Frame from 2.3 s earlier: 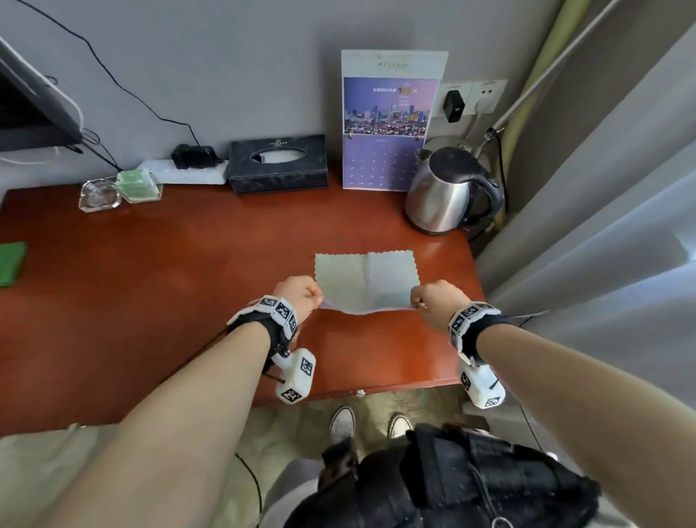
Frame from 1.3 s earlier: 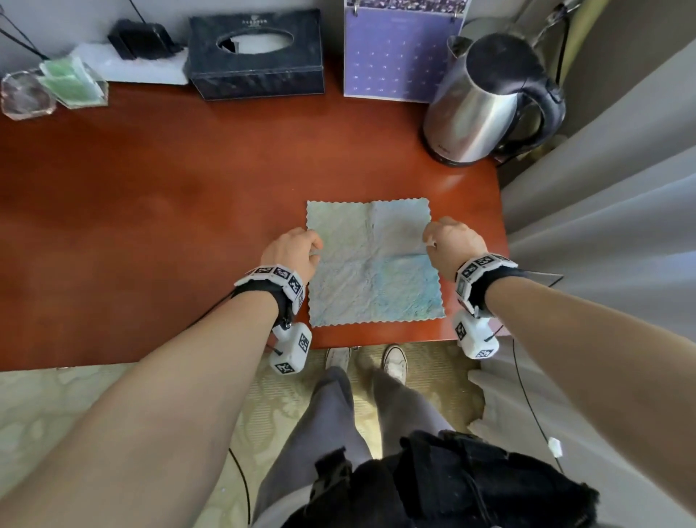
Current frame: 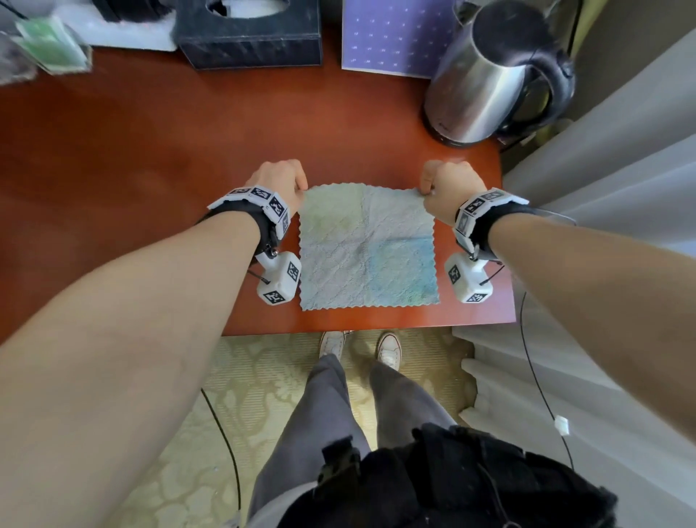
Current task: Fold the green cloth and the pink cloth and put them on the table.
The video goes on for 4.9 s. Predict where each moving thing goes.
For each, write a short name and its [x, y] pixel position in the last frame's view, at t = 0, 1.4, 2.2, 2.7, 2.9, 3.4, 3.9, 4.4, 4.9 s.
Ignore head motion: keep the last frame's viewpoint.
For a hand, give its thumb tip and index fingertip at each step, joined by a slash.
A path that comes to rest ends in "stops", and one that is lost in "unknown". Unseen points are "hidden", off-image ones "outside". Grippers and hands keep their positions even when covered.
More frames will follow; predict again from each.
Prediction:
pink cloth with scalloped edges: [368, 245] [374, 271] [355, 284] [354, 279] [366, 267] [362, 204] [362, 158] [362, 251] [361, 237]
left hand: [293, 186]/[305, 189] [304, 302]/[316, 291] [303, 279]/[294, 265] [311, 267]/[308, 265] [316, 268]/[306, 273] [319, 154]/[316, 150] [332, 175]/[335, 176] [337, 304]/[338, 290] [336, 222]/[334, 219]
right hand: [441, 197]/[425, 192] [446, 293]/[432, 287] [320, 240]/[309, 235] [326, 236]/[315, 243] [341, 220]/[331, 227] [393, 130]/[377, 129] [409, 161]/[386, 163] [401, 283]/[397, 295] [393, 220]/[392, 218]

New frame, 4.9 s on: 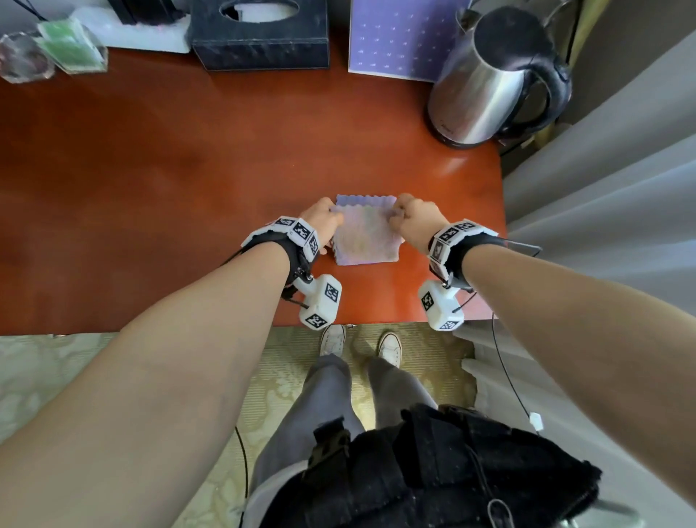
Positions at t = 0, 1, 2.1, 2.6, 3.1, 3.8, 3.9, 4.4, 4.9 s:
pink cloth with scalloped edges: [365, 232] [368, 228] [367, 221] [377, 213] [398, 152] outside outside [221, 180] outside
left hand: [341, 217]/[340, 215] [339, 203]/[327, 207] [371, 261]/[370, 245] [376, 236]/[373, 230] [371, 134]/[375, 135] outside outside [108, 59]/[80, 149] outside
right hand: [396, 216]/[396, 215] [391, 203]/[403, 203] [402, 262]/[390, 245] [398, 232]/[395, 228] [425, 149]/[440, 150] outside outside [235, 154]/[282, 132] outside

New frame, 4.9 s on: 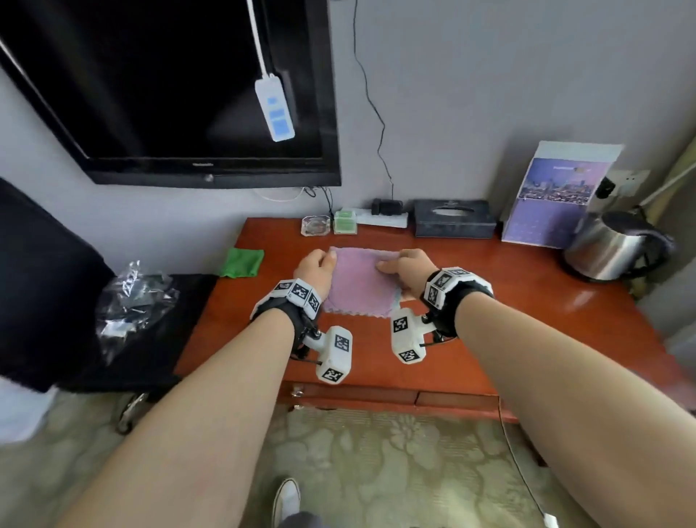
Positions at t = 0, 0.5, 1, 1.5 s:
pink cloth with scalloped edges: [362, 282] [216, 303] [222, 307] [225, 293]
left hand: [329, 249]/[324, 272] [195, 291]/[197, 300] [198, 303]/[208, 301] [202, 294]/[205, 284]
right hand: [372, 270]/[380, 267] [234, 292]/[236, 288] [239, 300]/[243, 293] [248, 291]/[242, 283]

